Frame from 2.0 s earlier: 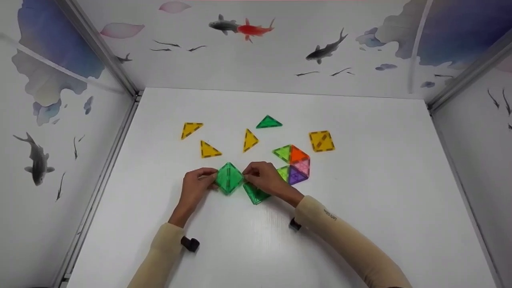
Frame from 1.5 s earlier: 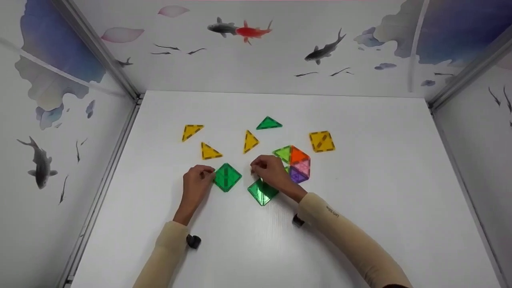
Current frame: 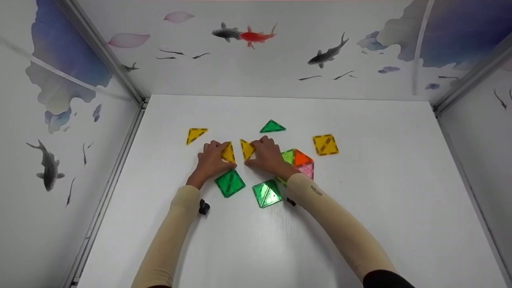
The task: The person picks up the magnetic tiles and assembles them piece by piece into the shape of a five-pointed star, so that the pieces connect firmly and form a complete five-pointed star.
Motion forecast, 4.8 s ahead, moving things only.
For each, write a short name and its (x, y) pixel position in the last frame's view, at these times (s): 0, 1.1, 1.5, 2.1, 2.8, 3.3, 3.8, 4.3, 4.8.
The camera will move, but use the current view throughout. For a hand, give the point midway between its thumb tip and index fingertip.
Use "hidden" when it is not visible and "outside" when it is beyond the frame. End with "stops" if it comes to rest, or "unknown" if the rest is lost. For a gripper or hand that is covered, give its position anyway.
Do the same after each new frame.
yellow triangle tile: (195, 134) (195, 134) (198, 133) (198, 135) (196, 138) (198, 137) (213, 145) (246, 155) (269, 162)
green triangle tile: (272, 127) (272, 127) (272, 127) (270, 128) (271, 130) (277, 127) (288, 134) (301, 149) (300, 164)
left hand: (238, 154) (233, 147) (208, 136) (204, 136) (201, 140) (202, 137) (218, 140) (252, 151) (275, 157)
right hand: (251, 154) (263, 142) (281, 130) (278, 131) (280, 131) (285, 125) (295, 134) (308, 151) (310, 164)

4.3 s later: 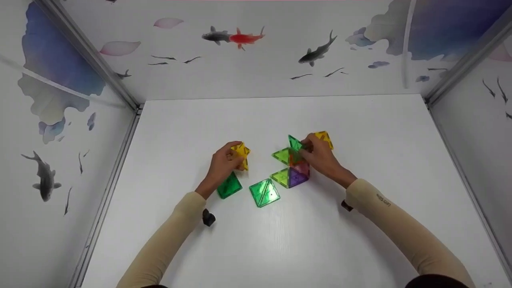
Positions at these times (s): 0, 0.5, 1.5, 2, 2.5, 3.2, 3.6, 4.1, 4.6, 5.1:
yellow triangle tile: (242, 156) (264, 162) (278, 168) (299, 171) (325, 176) (332, 176) (333, 181) stops
green triangle tile: (295, 147) (295, 162) (288, 167) (311, 171) (340, 175) (343, 177) (344, 176) (347, 175) stops
left hand: (247, 151) (270, 156) (284, 163) (297, 170) (304, 179) (284, 174) (280, 172) (282, 166) stops
right hand: (303, 149) (306, 162) (298, 169) (320, 172) (347, 175) (352, 174) (354, 170) (328, 165) (313, 162) (307, 160)

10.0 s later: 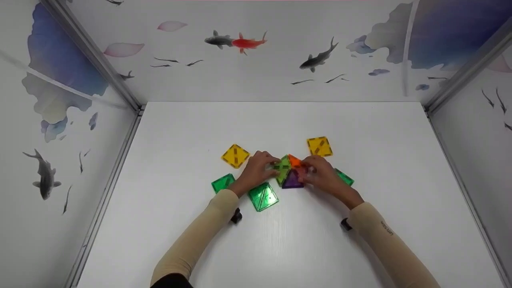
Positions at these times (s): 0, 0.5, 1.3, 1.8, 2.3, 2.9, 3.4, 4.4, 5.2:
yellow triangle tile: (331, 187) (331, 187) (331, 187) (331, 181) (331, 180) (326, 189) (312, 180) (291, 152) (283, 148)
green triangle tile: (346, 178) (346, 178) (346, 178) (343, 180) (342, 180) (337, 187) (324, 180) (301, 150) (290, 144)
left hand: (285, 167) (290, 165) (280, 174) (277, 183) (277, 182) (288, 185) (302, 181) (294, 148) (284, 145)
right hand: (303, 171) (303, 165) (331, 173) (338, 182) (339, 182) (338, 179) (327, 171) (305, 146) (291, 138)

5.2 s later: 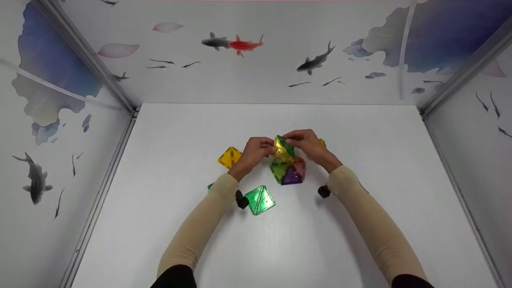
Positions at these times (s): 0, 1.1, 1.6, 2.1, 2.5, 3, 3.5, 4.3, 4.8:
yellow two-tile square: (322, 143) (322, 143) (322, 143) (322, 143) (315, 149) (317, 149) (319, 153) (323, 162) (311, 172)
left hand: (281, 148) (276, 154) (276, 154) (271, 155) (269, 164) (272, 175) (274, 179) (288, 174) (303, 165)
right hand: (288, 141) (281, 147) (281, 147) (293, 143) (315, 146) (322, 147) (324, 150) (331, 152) (318, 161)

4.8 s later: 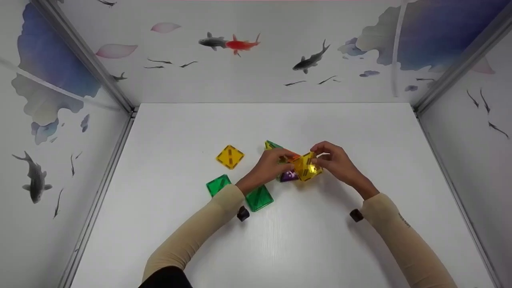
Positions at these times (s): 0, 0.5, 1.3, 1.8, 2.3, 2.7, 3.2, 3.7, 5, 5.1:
yellow two-tile square: (307, 166) (300, 170) (298, 149) (297, 146) (298, 147) stops
left hand: (300, 162) (300, 162) (299, 140) (300, 136) (300, 138) (299, 139) (298, 141) (294, 139) (265, 182) (264, 184)
right hand: (314, 157) (307, 161) (308, 143) (308, 140) (309, 142) (308, 143) (307, 144) (306, 144) (282, 185) (278, 188)

